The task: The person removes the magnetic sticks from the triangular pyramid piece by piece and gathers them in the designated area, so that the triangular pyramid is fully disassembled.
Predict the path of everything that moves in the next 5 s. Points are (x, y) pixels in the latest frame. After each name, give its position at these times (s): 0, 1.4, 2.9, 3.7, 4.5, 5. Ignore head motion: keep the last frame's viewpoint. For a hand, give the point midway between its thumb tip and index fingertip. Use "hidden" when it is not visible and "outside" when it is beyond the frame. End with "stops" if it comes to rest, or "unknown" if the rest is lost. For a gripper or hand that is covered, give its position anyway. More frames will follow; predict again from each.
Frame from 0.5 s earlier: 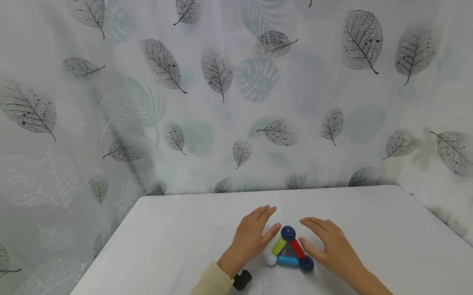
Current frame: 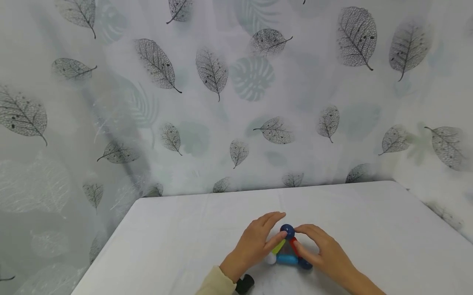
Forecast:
dark blue magnetic ball: (287, 231) (287, 234) (252, 232) (254, 236) stops
yellow-green magnetic stick: (279, 247) (277, 239) (261, 247) stops
left hand: (288, 224) (293, 234) (262, 235) stops
right hand: (296, 238) (293, 239) (297, 236) (314, 239) (324, 251) (314, 240)

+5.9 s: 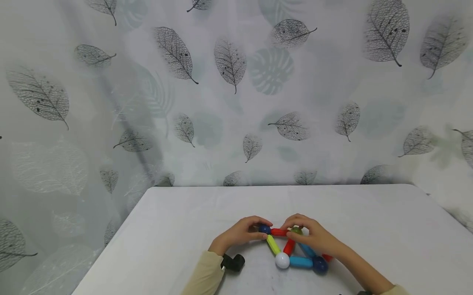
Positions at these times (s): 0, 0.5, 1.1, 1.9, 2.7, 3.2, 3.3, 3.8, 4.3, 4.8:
magnetic stick-and-ball structure: (297, 250) (301, 255) (302, 257) stops
dark blue magnetic ball: (265, 230) (268, 232) (269, 233) (267, 233) (266, 232) (257, 224) (254, 222) (235, 212) (220, 207) (218, 208)
left hand: (272, 232) (274, 233) (275, 234) (273, 235) (272, 234) (263, 225) (260, 223) (241, 213) (226, 207) (223, 208)
right hand: (286, 232) (276, 233) (277, 234) (278, 234) (279, 239) (280, 241) (280, 240) (281, 239) (281, 239) (285, 237)

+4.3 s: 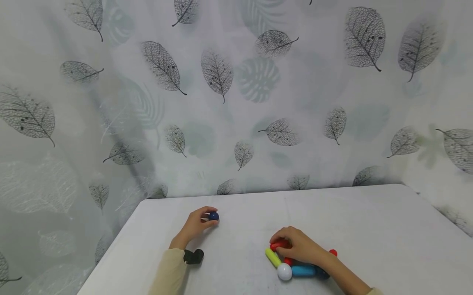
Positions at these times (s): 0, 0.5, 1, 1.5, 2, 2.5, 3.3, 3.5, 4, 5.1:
red magnetic stick: (279, 245) (278, 244) (278, 245) (277, 245) (277, 245) (278, 246) (274, 242) (274, 242) (272, 242) (238, 218)
red magnetic stick: (288, 261) (289, 260) (289, 257) (289, 255) (289, 255) (290, 255) (283, 254) stops
left hand: (220, 217) (217, 217) (217, 215) (230, 212) (256, 227) (273, 240) (281, 244) (282, 245) (281, 245) (244, 219)
right hand: (275, 247) (279, 244) (284, 241) (290, 240) (291, 242) (291, 242) (286, 241) stops

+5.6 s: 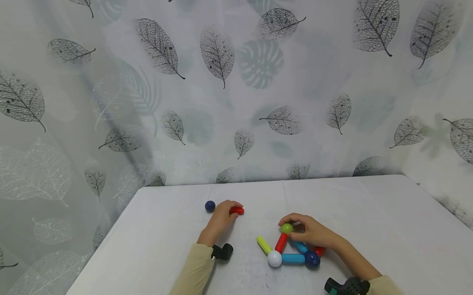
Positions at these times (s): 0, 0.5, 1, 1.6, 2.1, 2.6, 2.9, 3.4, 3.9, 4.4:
yellow-green magnetic stick: (264, 245) (264, 245) (264, 245) (266, 243) (266, 243) (267, 242) (265, 244) (262, 242) (258, 238) (245, 227)
left hand: (241, 211) (245, 210) (259, 212) (272, 244) (274, 249) (273, 249) (273, 250) (272, 247) (266, 242) (251, 230)
right hand: (285, 231) (285, 231) (285, 230) (286, 229) (283, 237) (280, 257) stops

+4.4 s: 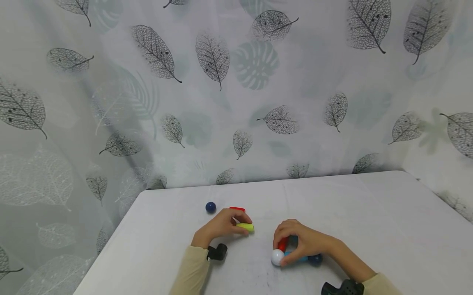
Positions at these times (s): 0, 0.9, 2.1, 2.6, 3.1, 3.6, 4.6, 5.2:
yellow-green magnetic stick: (245, 227) (234, 219) stops
white magnetic ball: (278, 257) (278, 258) (274, 246) (274, 247) (274, 248) (272, 246) (269, 242) (257, 227)
left hand: (252, 230) (240, 220) (256, 222) (276, 237) (279, 249) (278, 249) (276, 244) (263, 230)
right hand: (281, 257) (280, 257) (277, 239) (281, 240) stops

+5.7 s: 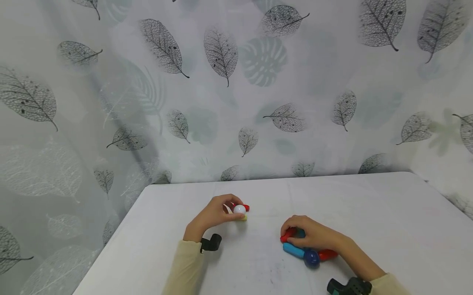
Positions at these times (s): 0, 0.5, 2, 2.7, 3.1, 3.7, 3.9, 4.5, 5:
white magnetic ball: (239, 211) (222, 209) (216, 217) stops
red magnetic stick: (287, 235) (287, 235) (288, 235) (290, 235) (286, 235) (279, 235) (277, 236) (275, 235) (273, 238)
left hand: (245, 213) (227, 211) (217, 205) (236, 209) (246, 216) (267, 233) (273, 238) stops
right hand: (285, 239) (285, 239) (287, 239) (297, 231) (294, 230) (288, 230) (286, 230) stops

